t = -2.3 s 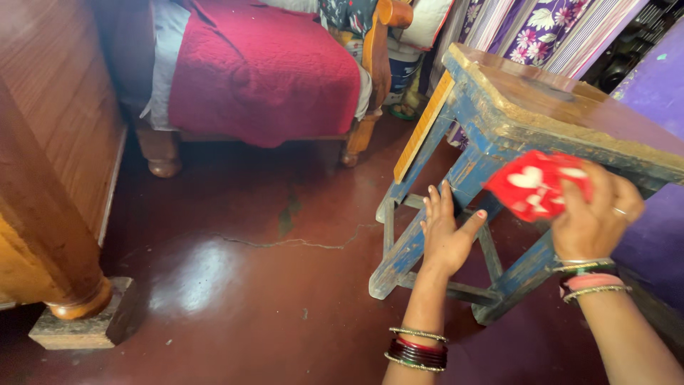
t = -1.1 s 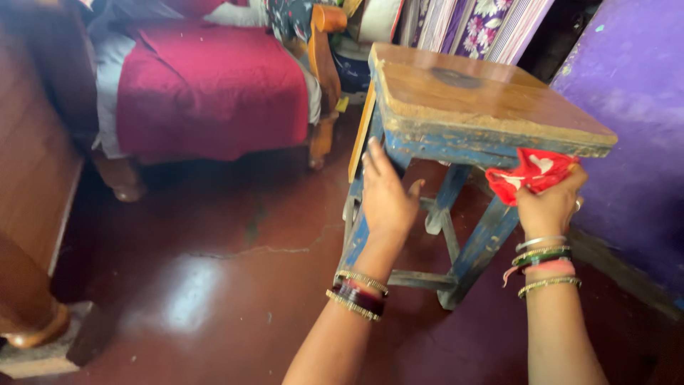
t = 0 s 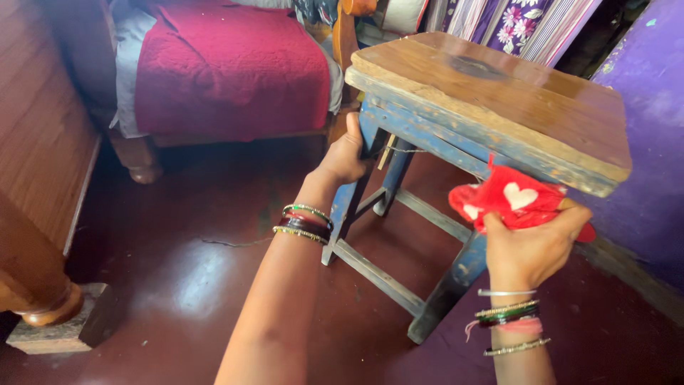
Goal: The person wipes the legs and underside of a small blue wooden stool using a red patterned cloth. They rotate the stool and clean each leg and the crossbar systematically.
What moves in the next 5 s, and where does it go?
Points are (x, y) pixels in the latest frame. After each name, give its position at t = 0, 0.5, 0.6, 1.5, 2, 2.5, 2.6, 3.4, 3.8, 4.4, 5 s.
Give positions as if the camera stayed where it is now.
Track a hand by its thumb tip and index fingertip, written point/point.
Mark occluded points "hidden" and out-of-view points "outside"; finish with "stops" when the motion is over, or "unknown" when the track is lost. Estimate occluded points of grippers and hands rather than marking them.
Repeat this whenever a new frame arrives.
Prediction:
small blue wooden stool: (462, 155) (447, 143) stops
red cloth with white hearts: (515, 201) (547, 199) (531, 189) (461, 218) (473, 189) (453, 230) (484, 189) (453, 202) (501, 218) (452, 276) (428, 282)
left hand: (372, 161)/(355, 114) (371, 176)/(340, 144) (393, 177)/(365, 159) (401, 215)/(441, 211) (401, 213)/(448, 217) (395, 224)/(429, 226) (396, 223)/(431, 228) (415, 189)/(420, 181) (452, 218)/(435, 199) (447, 270)/(428, 240) (401, 290)/(396, 279)
right hand: (492, 211)/(554, 204) (510, 189)/(576, 184) (498, 195)/(574, 184) (463, 235)/(451, 215) (486, 222)/(480, 196) (467, 248)/(466, 228) (495, 224)/(496, 200) (460, 236)/(471, 224) (468, 237)/(522, 224) (421, 284)/(467, 261) (414, 307)/(417, 287)

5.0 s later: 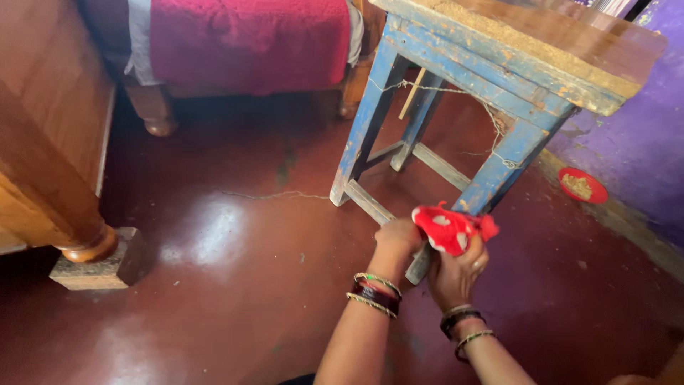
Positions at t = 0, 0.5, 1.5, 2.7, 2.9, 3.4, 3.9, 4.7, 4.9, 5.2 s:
red cloth with white hearts: (451, 228) (405, 239) (408, 234) (396, 221) (378, 210) (393, 223) (382, 199) (393, 229) (395, 230) (387, 231)
left hand: (421, 237)/(416, 228) (395, 158)/(393, 154) (393, 141)/(392, 142) (361, 155)/(352, 147) (368, 149)/(354, 140) (367, 142)/(351, 136) (377, 133)/(361, 131) (385, 137)/(363, 132) stops
right hand: (437, 251)/(440, 232) (417, 256)/(408, 240) (414, 237)/(412, 236) (404, 230)/(411, 223) (383, 219)/(384, 203) (391, 237)/(391, 209) (376, 214)/(378, 199) (399, 238)/(398, 214) (398, 244)/(393, 223) (397, 236)/(393, 212)

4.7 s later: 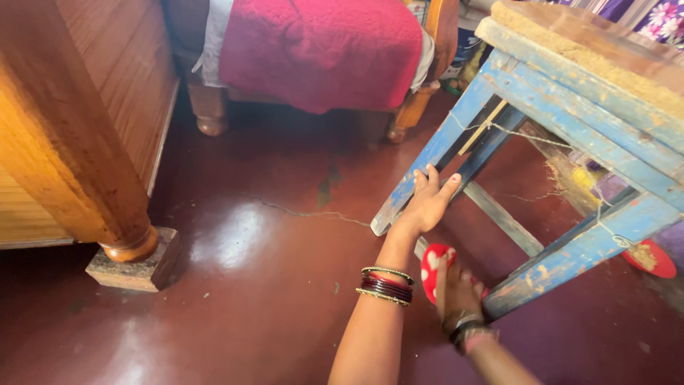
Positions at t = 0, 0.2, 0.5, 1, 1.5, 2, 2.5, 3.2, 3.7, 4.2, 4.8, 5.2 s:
small blue wooden stool: (556, 141) (556, 141) (556, 141) (556, 141) (556, 141) (556, 141) (556, 141) (556, 141) (556, 141) (556, 141) (533, 148) (527, 147)
red cloth with white hearts: (440, 272) (444, 274) (433, 272) (441, 277) (415, 237) (433, 259) (457, 295) (474, 301) (526, 257) (626, 206) (665, 215) (651, 218)
left hand: (456, 177)/(426, 166) (454, 176)/(423, 167) (455, 177)/(423, 165) (455, 169)/(425, 161) (439, 165)/(419, 162) (447, 172)/(424, 169) (452, 179)/(424, 169) (462, 174)/(451, 175) (492, 184)/(480, 187) (530, 223)/(537, 235) (592, 273)/(564, 209) (567, 268)/(556, 225)
right hand: (445, 282)/(447, 256) (446, 290)/(444, 266) (443, 280)/(442, 253) (448, 280)/(446, 258) (415, 234)/(413, 219) (427, 266)/(434, 251) (471, 301)/(472, 289) (475, 304)/(479, 301) (514, 273)/(516, 257) (656, 231)/(647, 207) (656, 213)/(659, 199) (644, 208)/(645, 198)

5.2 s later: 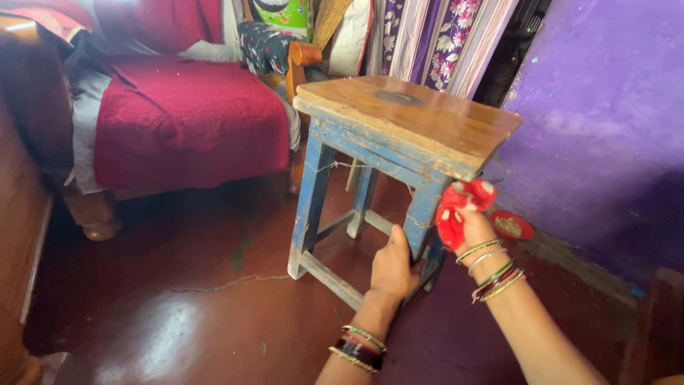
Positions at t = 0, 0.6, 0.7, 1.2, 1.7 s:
small blue wooden stool: (387, 176) (406, 186) (404, 186) (413, 179) (408, 176)
red cloth with white hearts: (462, 209) (395, 206) (388, 205) (495, 187) (390, 193)
left hand: (420, 264)/(400, 233) (366, 268)/(349, 213) (366, 267)/(350, 216) (369, 271)/(346, 219) (365, 265)/(348, 227)
right hand: (455, 203)/(453, 195) (371, 212)/(389, 192) (365, 221)/(375, 194) (482, 179)/(489, 171) (383, 211)/(389, 189)

